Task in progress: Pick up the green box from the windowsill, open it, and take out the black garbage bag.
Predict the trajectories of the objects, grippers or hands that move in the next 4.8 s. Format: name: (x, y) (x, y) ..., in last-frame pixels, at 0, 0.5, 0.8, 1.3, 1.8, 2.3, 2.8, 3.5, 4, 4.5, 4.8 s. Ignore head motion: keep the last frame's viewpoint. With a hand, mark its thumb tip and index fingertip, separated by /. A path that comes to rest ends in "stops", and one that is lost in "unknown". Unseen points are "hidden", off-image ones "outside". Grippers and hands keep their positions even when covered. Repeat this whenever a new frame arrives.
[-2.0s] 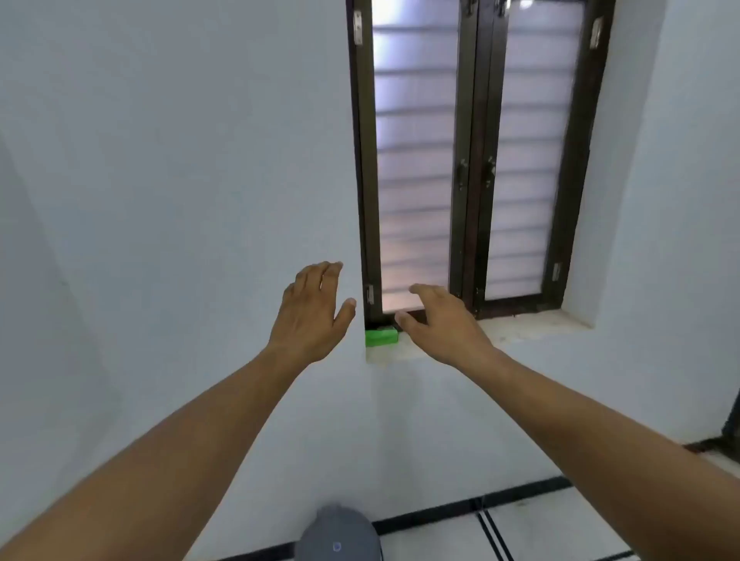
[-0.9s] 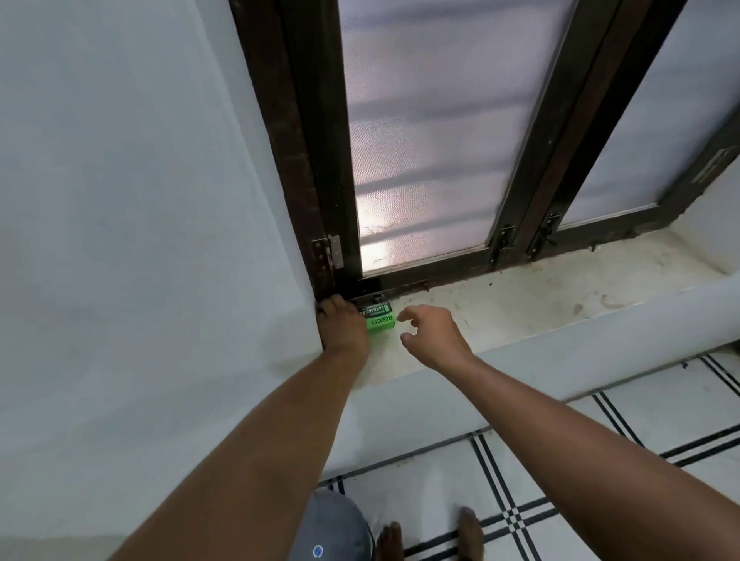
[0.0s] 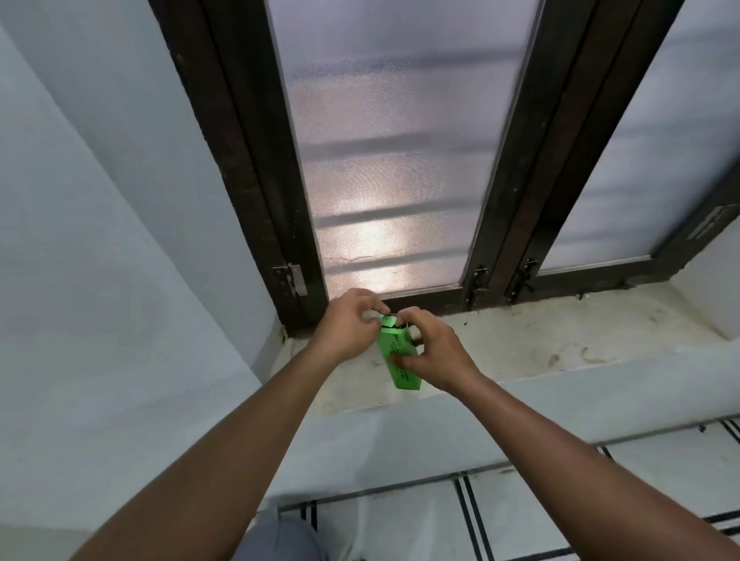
green cardboard box: (398, 354) (405, 357) (409, 355) (412, 332) (429, 313) (414, 316) (370, 317) (345, 347) stops
roll of black garbage bags: hidden hidden hidden hidden hidden hidden (434, 335) (402, 336) (402, 332) (398, 325) (412, 334)
left hand: (372, 317)/(389, 310) (390, 317)/(399, 314) (388, 324)/(396, 317) (395, 357)/(427, 307) (401, 319)/(449, 293) (392, 333)/(414, 304) (361, 333)/(371, 300) (395, 319)/(406, 331) (400, 329)/(407, 335) (407, 353)/(409, 318) (416, 315)/(424, 325)
right hand: (394, 363)/(396, 326) (394, 364)/(396, 309) (398, 360)/(410, 309) (432, 313)/(426, 327) (443, 305)/(420, 320) (419, 305)/(397, 318) (434, 323)/(430, 328) (407, 338)/(401, 336) (418, 338)/(413, 334) (432, 346)/(423, 340) (442, 343)/(425, 335)

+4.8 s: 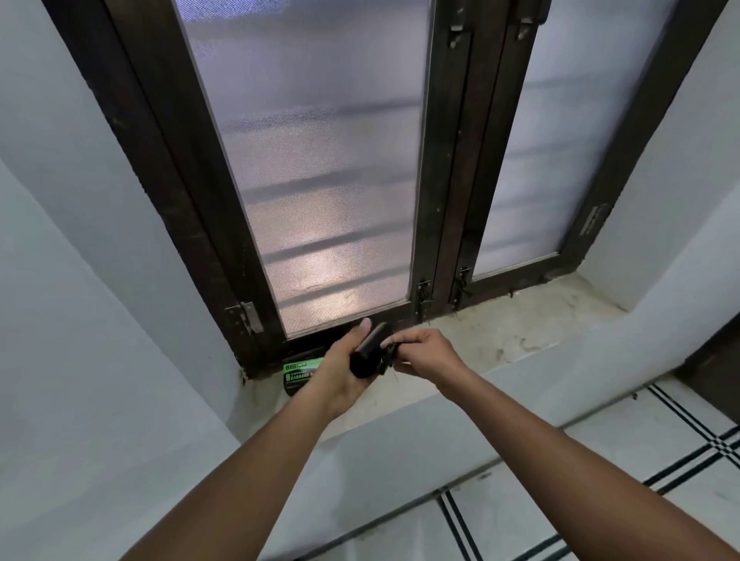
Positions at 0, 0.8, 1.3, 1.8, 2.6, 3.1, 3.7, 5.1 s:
roll of black garbage bags: (370, 350) (357, 363) (366, 373) (374, 371) (381, 369) (389, 369) (388, 363) (349, 354)
black garbage bag: (391, 354) (412, 368) (410, 372) (413, 370) (420, 370) (425, 377) (442, 380) (385, 337)
left hand: (371, 331)/(380, 340) (381, 354)/(387, 357) (382, 364)/(381, 359) (393, 366)/(388, 360) (398, 365)/(401, 360) (406, 362)/(412, 361) (411, 360)/(402, 350) (354, 362)/(357, 348)
right hand: (399, 354)/(382, 349) (409, 348)/(415, 349) (444, 365)/(413, 359) (417, 366)/(428, 373) (421, 362)/(430, 365) (422, 359)/(428, 357) (420, 355)/(431, 375) (406, 347)/(406, 341)

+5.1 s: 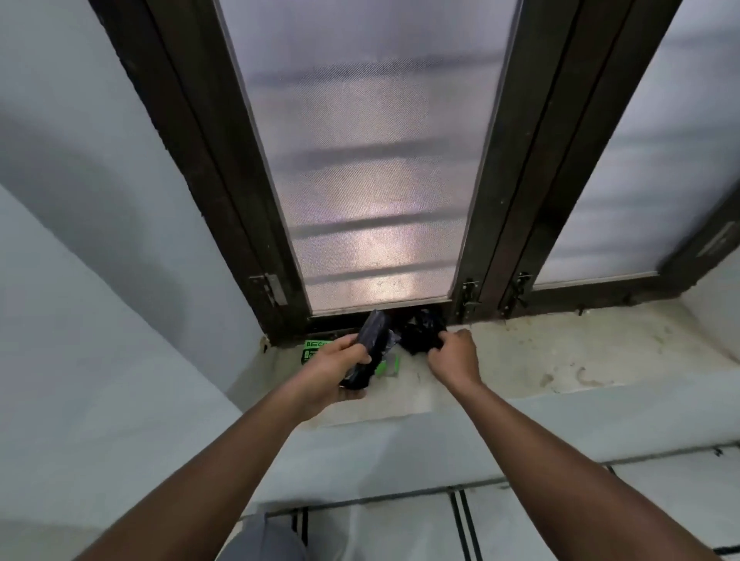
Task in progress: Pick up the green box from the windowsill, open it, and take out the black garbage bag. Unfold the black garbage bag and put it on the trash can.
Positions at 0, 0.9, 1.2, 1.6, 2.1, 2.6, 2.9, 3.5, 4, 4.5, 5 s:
green cardboard box: (320, 350) (320, 350) (320, 350) (343, 357) (352, 342) (311, 346) (306, 345) (315, 347) (315, 346) (320, 362) (315, 357)
roll of black garbage bags: (367, 349) (411, 356) (417, 352) (423, 361) (401, 340) (331, 343) (321, 343) hidden hidden hidden hidden
black garbage bag: (419, 331) (435, 349) stops
left hand: (369, 359)/(377, 344) (410, 362)/(406, 340) (414, 370)/(417, 329) (373, 354)/(384, 347) (356, 328)/(356, 326) (338, 360)/(327, 321) (331, 355)/(319, 316) (310, 340)/(316, 330) (331, 354)/(311, 325) (313, 324)/(299, 325) (293, 365)/(293, 360)
right hand: (436, 350)/(438, 343) (460, 338)/(450, 340) (422, 349)/(412, 333) (409, 360)/(417, 353) (387, 342)/(399, 322) (345, 351)/(339, 330) (327, 347)/(316, 324) (330, 318)/(328, 320) (318, 334)/(317, 320) (341, 374)/(345, 354) (349, 361)/(338, 354)

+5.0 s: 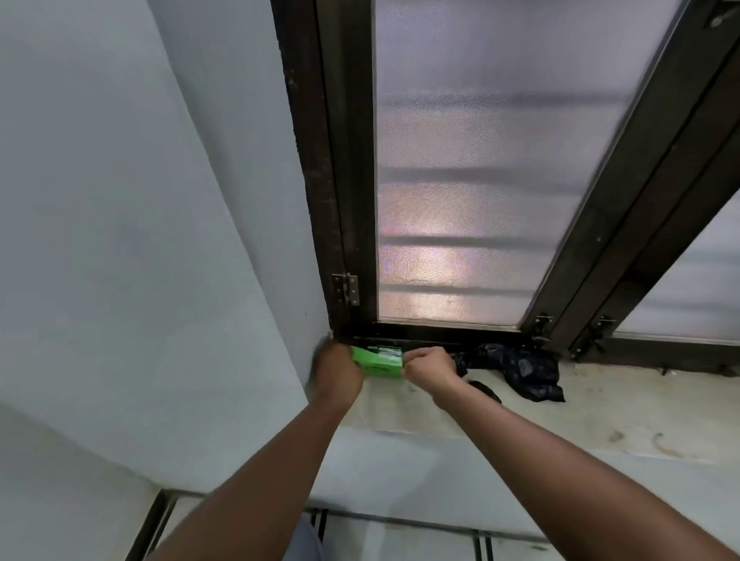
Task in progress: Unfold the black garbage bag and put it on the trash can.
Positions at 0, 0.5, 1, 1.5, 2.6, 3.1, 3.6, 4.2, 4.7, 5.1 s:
green cardboard box: (375, 361) (358, 368) stops
black garbage bag: (506, 367) (501, 371) (503, 387) (437, 425) outside outside outside outside outside outside
left hand: (352, 364)/(353, 359) (402, 383)/(408, 371) (442, 383)/(448, 365) (394, 360)/(395, 376) outside outside outside outside outside outside
right hand: (407, 371)/(397, 363) (462, 408)/(464, 380) (457, 382)/(445, 384) (420, 451)/(418, 427) outside outside outside outside outside outside

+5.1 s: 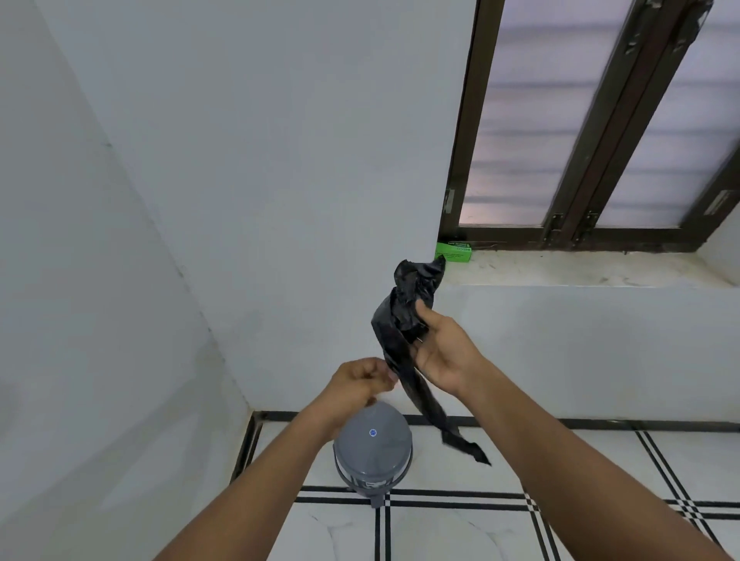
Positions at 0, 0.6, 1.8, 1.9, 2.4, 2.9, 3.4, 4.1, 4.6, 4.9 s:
black garbage bag: (405, 341) (407, 356) (414, 384) (409, 392) (419, 414) (406, 407) (395, 385) (406, 385) (417, 362) (415, 351)
left hand: (393, 382)/(396, 378) (403, 334)/(415, 349) (382, 326)/(381, 334) (427, 346)/(408, 354) (412, 343)/(406, 347) (404, 362)/(389, 380) (388, 340)/(398, 354) (365, 330)/(374, 342) (352, 348)/(356, 333) (405, 357)/(395, 359)
right hand: (412, 303)/(395, 310) (408, 356)/(411, 353) (429, 329)/(429, 331) (412, 326)/(419, 331) (407, 342)/(411, 346) (407, 337)/(407, 341) (398, 347)/(396, 347) (418, 353)/(417, 348) (460, 355)/(451, 351) (457, 354)/(449, 338)

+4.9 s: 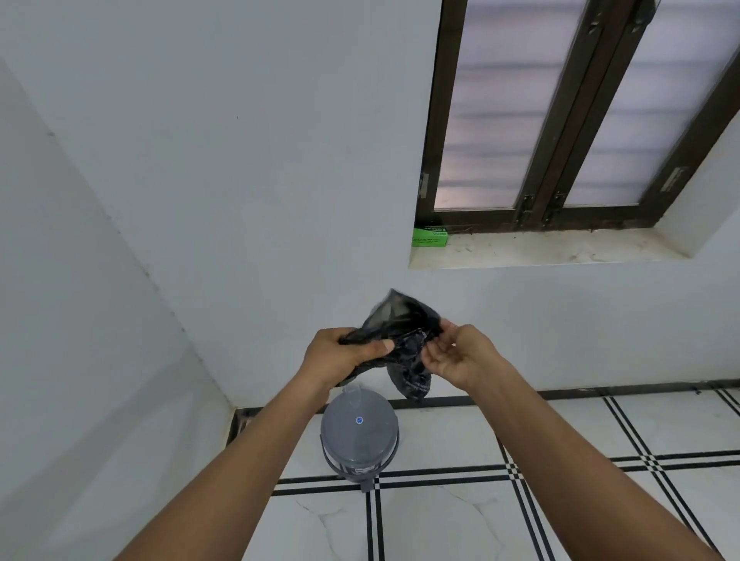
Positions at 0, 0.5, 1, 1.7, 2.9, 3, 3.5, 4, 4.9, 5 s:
black garbage bag: (399, 338) (384, 366) (402, 353) (402, 355) (357, 348) (353, 343) (360, 334) (348, 344) (313, 425) (309, 413)
left hand: (390, 344)/(379, 347) (349, 330)/(359, 331) (373, 342)/(377, 348) (359, 345)/(360, 337) (310, 350)/(303, 295) (298, 358)/(306, 302) (291, 368)/(305, 317) (277, 382)/(293, 331) (254, 423)/(255, 369) (255, 411)/(250, 354)
right hand: (441, 338)/(432, 322) (423, 342)/(442, 350) (444, 341)/(439, 324) (461, 350)/(474, 330) (417, 374)/(402, 360) (421, 374)/(393, 365) (423, 358)/(418, 316) (411, 384)/(403, 345) (383, 421)/(387, 415) (387, 417)/(387, 420)

